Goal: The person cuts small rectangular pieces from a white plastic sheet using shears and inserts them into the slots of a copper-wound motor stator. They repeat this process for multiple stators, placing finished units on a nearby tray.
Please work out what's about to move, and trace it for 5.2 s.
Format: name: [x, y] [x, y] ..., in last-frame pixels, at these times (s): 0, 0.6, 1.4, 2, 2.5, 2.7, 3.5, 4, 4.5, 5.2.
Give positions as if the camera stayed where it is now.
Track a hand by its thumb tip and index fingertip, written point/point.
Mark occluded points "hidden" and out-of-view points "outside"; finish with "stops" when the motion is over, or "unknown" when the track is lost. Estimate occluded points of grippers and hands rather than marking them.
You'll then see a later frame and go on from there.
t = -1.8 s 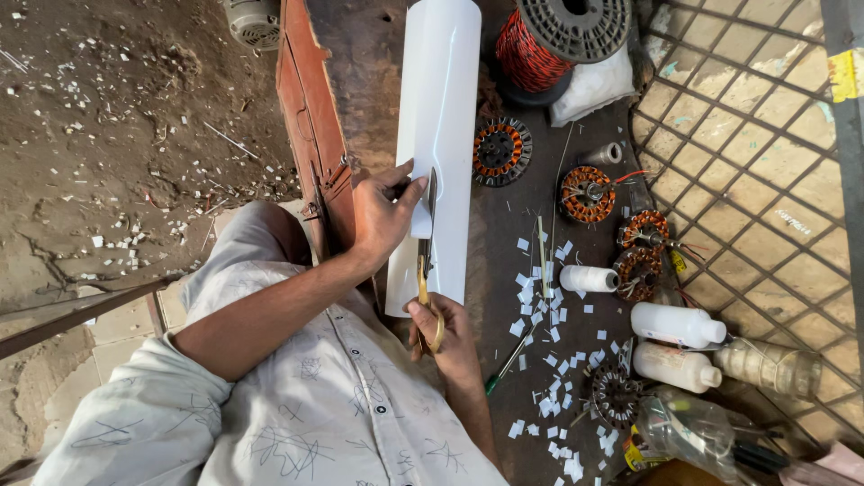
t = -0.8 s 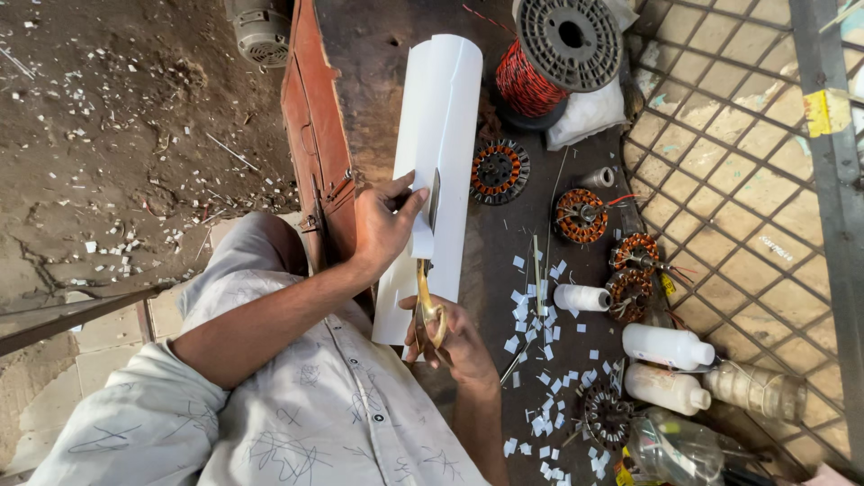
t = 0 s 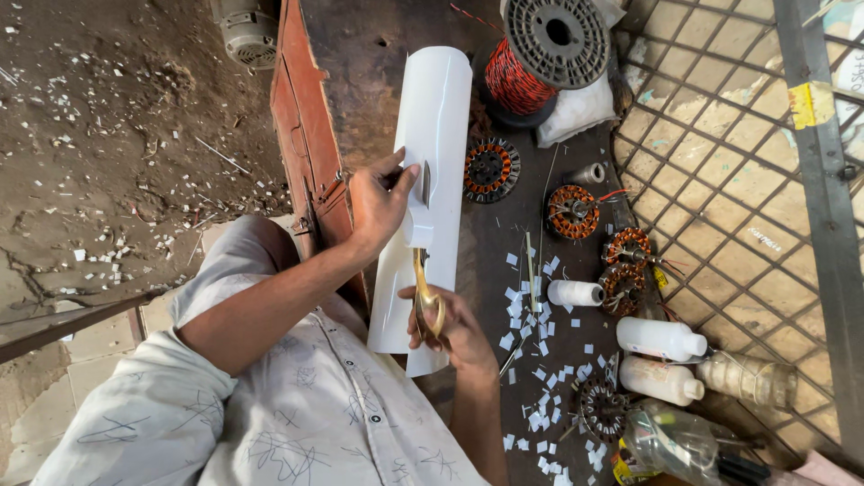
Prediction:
rolled white plastic sheet: [429, 203] [429, 205] [422, 223] [417, 222] [423, 222] [426, 215] [439, 207] [439, 207] [424, 153] [441, 5]
brass-handled shears: [420, 263] [418, 261] [427, 242] [435, 247] [458, 228] [463, 240] [538, 206] [475, 288] [488, 295] [488, 295]
long white plastic strip: hidden hidden hidden [430, 181] [436, 177] [438, 179] [351, 182] [284, 278] [272, 278] [303, 163]
left hand: [415, 169]/[401, 148] [415, 157]/[402, 135] [419, 110]/[404, 90] [410, 103]/[399, 83] [419, 104]/[405, 89] [423, 97]/[410, 80] [373, 138]/[376, 125] [311, 227]/[313, 215] [298, 226]/[300, 219] [337, 128]/[330, 66]
right hand: [428, 310]/[404, 297] [419, 306]/[404, 290] [434, 276]/[418, 263] [437, 261]/[421, 251] [450, 237]/[434, 230] [458, 246]/[445, 240] [531, 261]/[517, 256] [451, 341]/[476, 310] [396, 268]/[431, 239] [382, 149]/[431, 99]

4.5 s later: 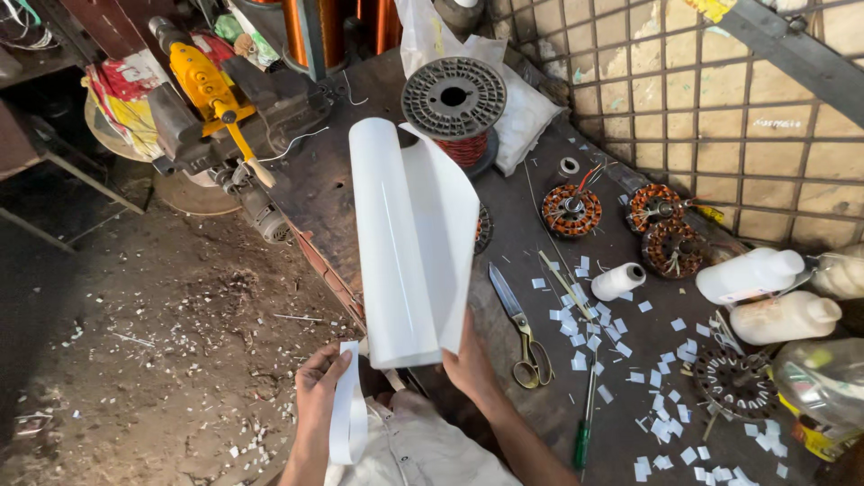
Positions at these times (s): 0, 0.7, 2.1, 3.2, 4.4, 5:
rolled white plastic sheet: [409, 243] [378, 210] stops
long white plastic strip: [348, 405] [326, 305] [332, 412] [347, 417] [461, 304] [468, 334]
left hand: [347, 353]/[348, 346] [335, 266]/[310, 227] [326, 384]/[320, 371] [353, 388]/[346, 376] [396, 407]/[395, 404] [367, 429]/[377, 426]
right hand: [443, 343]/[460, 302] [376, 259]/[388, 204] outside/[611, 407] [519, 426]/[509, 358] [496, 326]/[495, 309] [470, 332]/[475, 309]

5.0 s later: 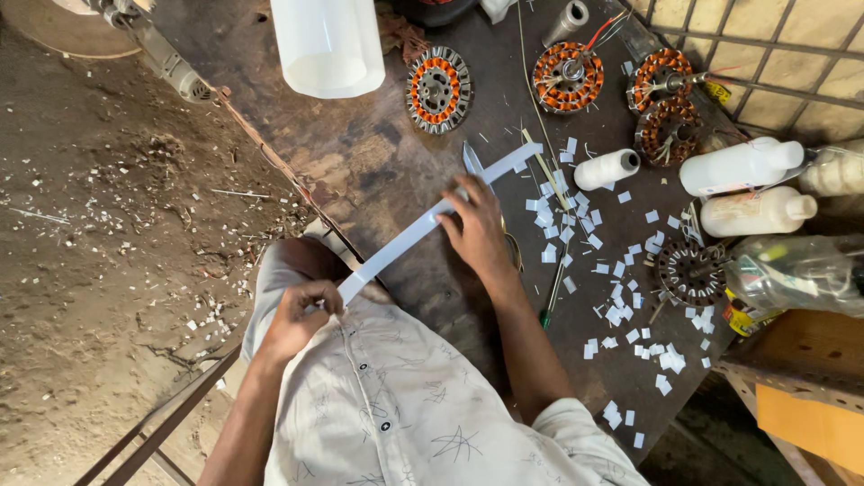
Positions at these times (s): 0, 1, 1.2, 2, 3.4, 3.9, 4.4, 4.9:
brass-handled shears: [481, 182] [425, 266] [402, 260] [401, 260] [395, 272] [401, 300] [396, 291] [393, 292]
long white plastic strip: [435, 217] [421, 156] stops
left hand: [325, 315]/[336, 312] [323, 224]/[322, 213] [291, 248]/[294, 218] [305, 249]/[303, 243] [328, 241]/[326, 239] stops
right hand: [437, 216]/[444, 191] [455, 288]/[469, 297] [423, 282]/[437, 293] [414, 286]/[429, 290] [417, 294]/[428, 309] [436, 320]/[453, 340] [422, 314]/[441, 328] [409, 326]/[426, 330]

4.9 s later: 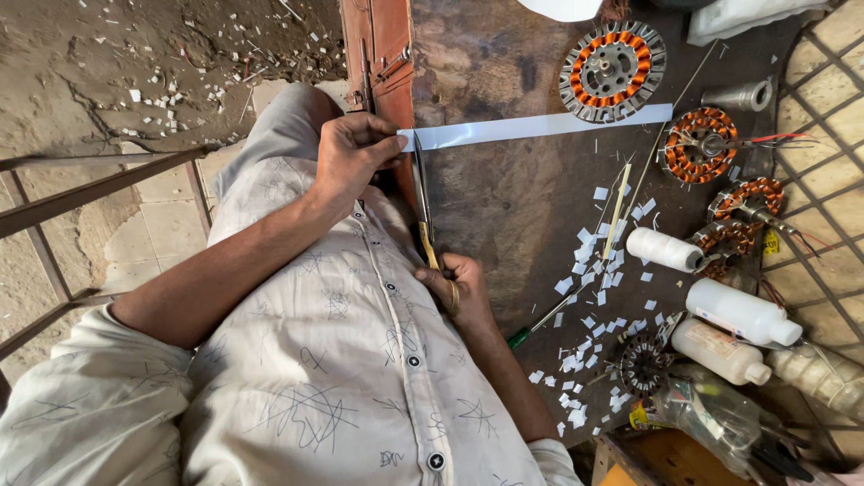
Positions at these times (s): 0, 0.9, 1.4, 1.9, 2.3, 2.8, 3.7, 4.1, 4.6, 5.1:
brass-handled shears: [425, 232] [441, 227] [440, 225] [444, 228] [433, 247] [425, 233] [450, 220] [446, 223] [448, 230] [435, 234]
long white plastic strip: [535, 127] [516, 130] [517, 129] [517, 128] [521, 125] stops
left hand: [403, 139]/[398, 136] [381, 145]/[382, 137] [395, 140]/[392, 135] [395, 142]/[392, 138] [398, 138]/[394, 136] [401, 140]/[395, 139] [409, 138]/[409, 139] [419, 139]/[414, 133] [419, 133]/[415, 134] [411, 136]/[406, 136]
right hand: [416, 271]/[426, 282] [436, 257]/[445, 280] [434, 259]/[444, 279] [451, 258]/[443, 279] [447, 284]/[456, 304] [426, 268]/[442, 290] [442, 252]/[446, 270] [439, 253]/[443, 273] [449, 262]/[447, 283] [446, 270]/[449, 292]

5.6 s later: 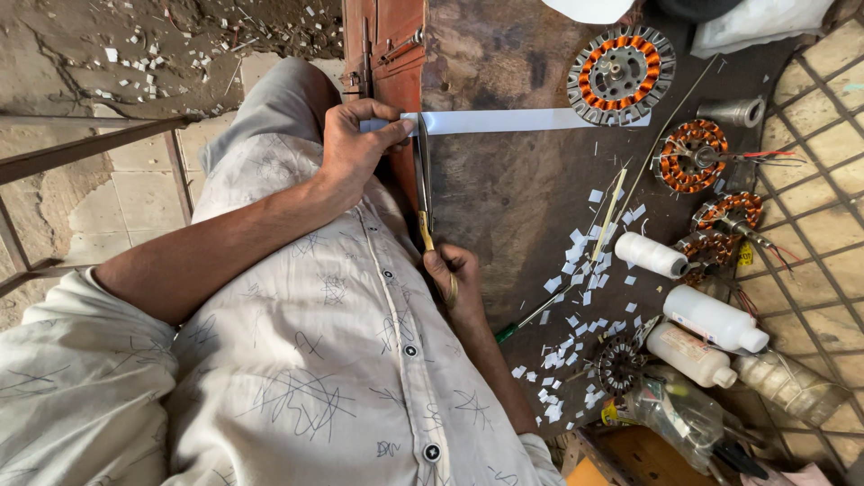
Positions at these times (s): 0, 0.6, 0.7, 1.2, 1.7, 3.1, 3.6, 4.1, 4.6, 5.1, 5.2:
brass-handled shears: [424, 219] [422, 219] [428, 218] [444, 211] [440, 215] [423, 218] [452, 209] [444, 208] [442, 228] [435, 226] [434, 222]
right hand: [426, 253]/[439, 278] [410, 260]/[423, 275] [414, 257]/[425, 271] [434, 243]/[437, 260] [433, 247]/[436, 267] [411, 260]/[426, 272] [441, 244]/[446, 259] [435, 241]/[441, 261] [447, 260]/[444, 282] stops

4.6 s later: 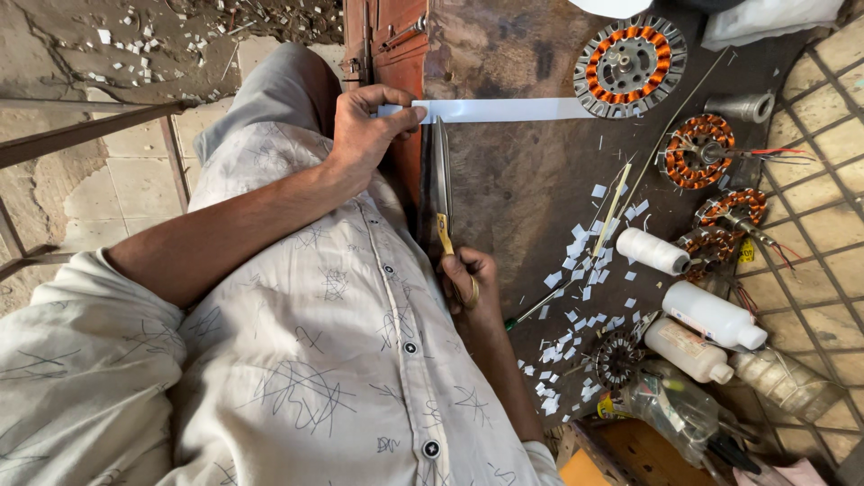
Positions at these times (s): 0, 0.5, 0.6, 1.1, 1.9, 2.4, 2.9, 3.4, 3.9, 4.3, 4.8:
brass-handled shears: [443, 221] [436, 219] [434, 215] [429, 214] [632, 225] [566, 240] stops
long white plastic strip: [527, 109] [527, 114] [527, 115] [530, 120] [558, 122] stops
copper-wound stator with grey rim: [629, 66] [629, 66] [629, 66] [629, 66] [629, 66] [629, 66] [629, 66] [642, 86] [628, 145] [587, 175] [507, 198]
bunch of small white plastic pieces: [387, 111] [388, 113] [388, 114] [389, 119] [462, 184] [504, 222] [485, 199] [499, 218] [502, 220] [504, 221] hidden
left hand: [425, 109]/[422, 105] [423, 112]/[419, 110] [422, 113]/[419, 111] [420, 121]/[416, 120] [519, 230]/[526, 225] [490, 198]/[531, 200] [504, 116]/[599, 67] [583, 123]/[673, 37] [607, 153]/[660, 134] [575, 169]/[618, 134] [489, 187]/[521, 148]
right hand: [447, 254]/[444, 275] [446, 254]/[437, 277] [444, 251]/[438, 275] [417, 257]/[428, 268] [592, 251]/[576, 264] [520, 276]/[543, 266] [449, 232]/[465, 193] [478, 241]/[488, 219] [491, 225]/[496, 215] [505, 231]/[516, 225] [504, 207]/[510, 204]

